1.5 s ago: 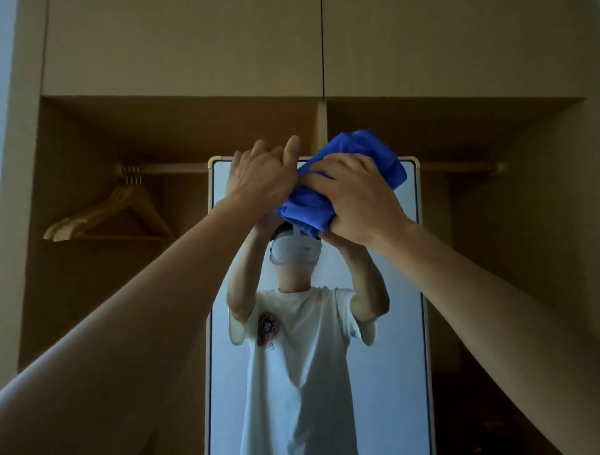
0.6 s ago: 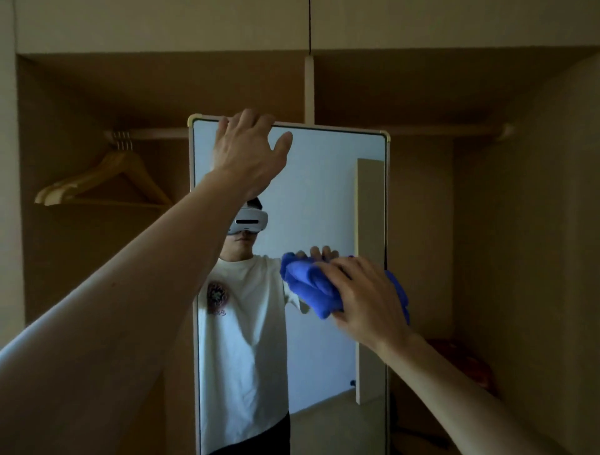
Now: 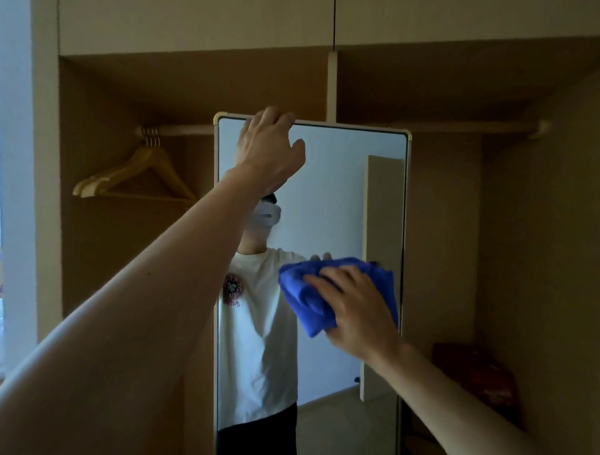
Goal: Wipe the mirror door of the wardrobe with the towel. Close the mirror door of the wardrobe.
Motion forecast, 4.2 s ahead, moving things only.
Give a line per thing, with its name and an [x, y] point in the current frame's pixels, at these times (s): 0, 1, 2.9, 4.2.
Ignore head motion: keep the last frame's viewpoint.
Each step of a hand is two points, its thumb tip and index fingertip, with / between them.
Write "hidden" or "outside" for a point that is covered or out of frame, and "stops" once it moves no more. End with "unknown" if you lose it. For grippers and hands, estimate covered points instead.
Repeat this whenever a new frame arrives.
blue towel: [330, 289] hidden [372, 442] [272, 346]
framed mirror door: [309, 302] [316, 317] [327, 308] [323, 317]
left hand: [299, 141]/[290, 116] [263, 303]/[222, 262] [351, 420]/[339, 384] [287, 329]/[256, 323]

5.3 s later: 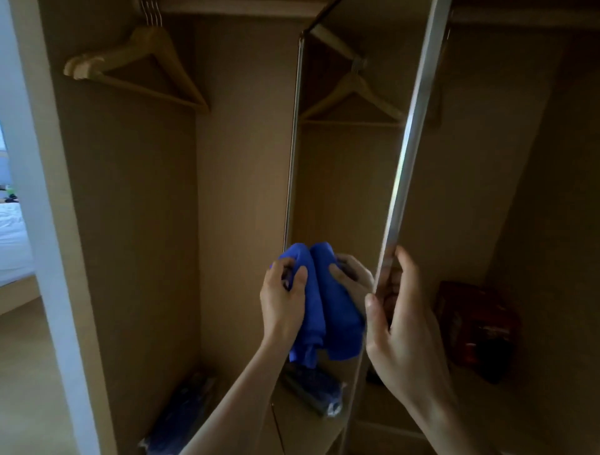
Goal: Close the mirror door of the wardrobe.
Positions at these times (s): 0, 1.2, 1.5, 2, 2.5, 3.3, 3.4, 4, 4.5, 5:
blue towel: [302, 302] [304, 287] [296, 324] [310, 338] [327, 421] [311, 435] [309, 425] [268, 371] [259, 352] [271, 335]
framed mirror door: [337, 220] [344, 218] [349, 225] [351, 231] [353, 246] [340, 256] [336, 258] [311, 238] [291, 227] [294, 224]
left hand: [303, 268]/[301, 260] [296, 248]/[294, 245] [279, 289]/[277, 285] [284, 292]/[283, 289] [312, 399]/[311, 394] [287, 387]/[319, 371] [287, 374]/[318, 360] [303, 353]/[296, 324] [295, 352]/[292, 318] [300, 326]/[298, 301]
right hand: [366, 295]/[388, 244] [330, 257]/[325, 253] [399, 295]/[417, 254] [407, 296]/[429, 253] [394, 303]/[416, 257] [369, 346]/[373, 324] [364, 343]/[365, 325] [301, 335]/[303, 317] [295, 330]/[303, 309] [304, 309]/[312, 298]

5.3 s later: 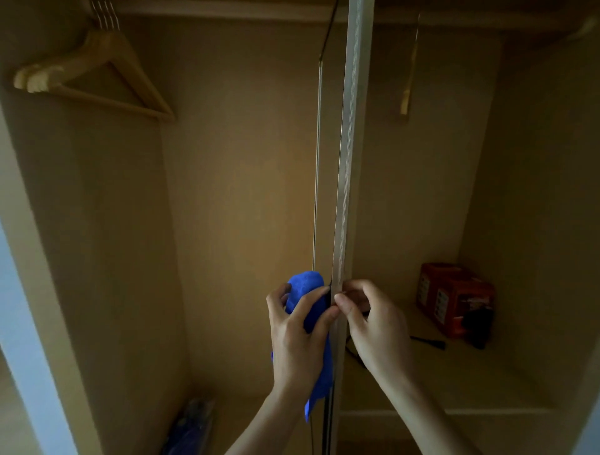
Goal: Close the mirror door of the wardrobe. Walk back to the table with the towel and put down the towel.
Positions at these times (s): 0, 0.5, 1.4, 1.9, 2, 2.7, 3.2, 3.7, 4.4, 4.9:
blue towel: [311, 328] [309, 303] [304, 306] [306, 413] [313, 440] outside outside hidden hidden hidden
framed mirror door: [330, 225] [327, 214] [319, 215] [309, 227] [309, 227] [309, 227] [309, 227] hidden hidden hidden
left hand: [334, 310]/[325, 287] [327, 285]/[320, 270] [315, 279]/[312, 265] [303, 361]/[293, 331] [307, 384]/[310, 361] outside/[405, 451] outside outside unknown
right hand: [337, 295]/[341, 286] [330, 272]/[336, 271] [328, 273]/[329, 276] [316, 363]/[318, 348] [320, 386]/[327, 370] outside outside unknown

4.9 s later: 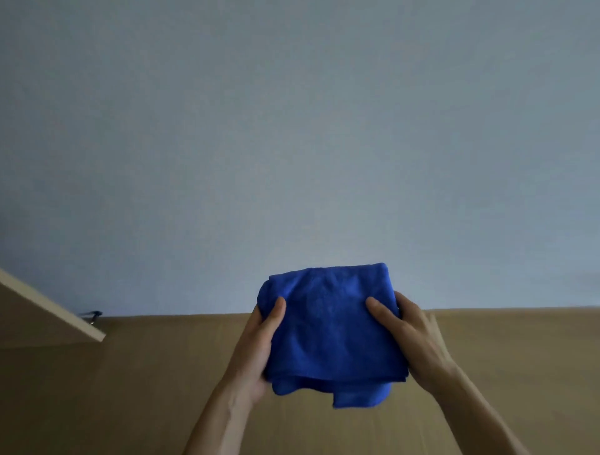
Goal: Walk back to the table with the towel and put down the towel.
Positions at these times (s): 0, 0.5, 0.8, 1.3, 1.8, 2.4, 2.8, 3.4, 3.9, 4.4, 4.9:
blue towel: [333, 332] [556, 347] outside outside outside outside outside outside outside outside outside
left hand: [287, 293]/[296, 287] [521, 287]/[524, 289] outside outside outside outside outside outside outside outside outside
right hand: [368, 295]/[364, 303] outside outside outside outside outside outside outside unknown

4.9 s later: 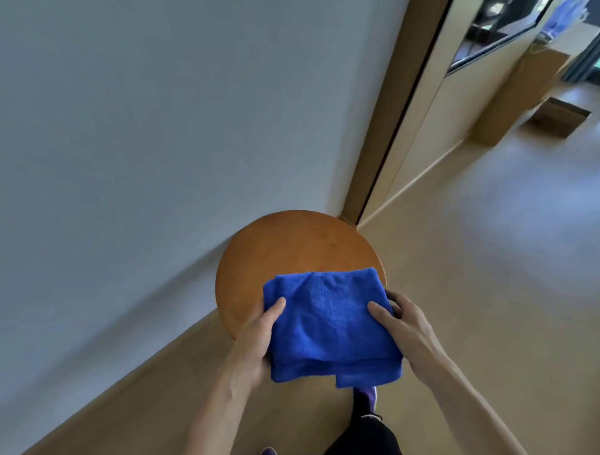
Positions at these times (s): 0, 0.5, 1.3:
blue towel: [332, 326] [348, 267] [299, 273]
left hand: [290, 295]/[296, 290] [331, 273]/[318, 262] [282, 286]/[272, 274]
right hand: [369, 303]/[372, 290] [360, 246]/[354, 234] [320, 261]/[311, 248]

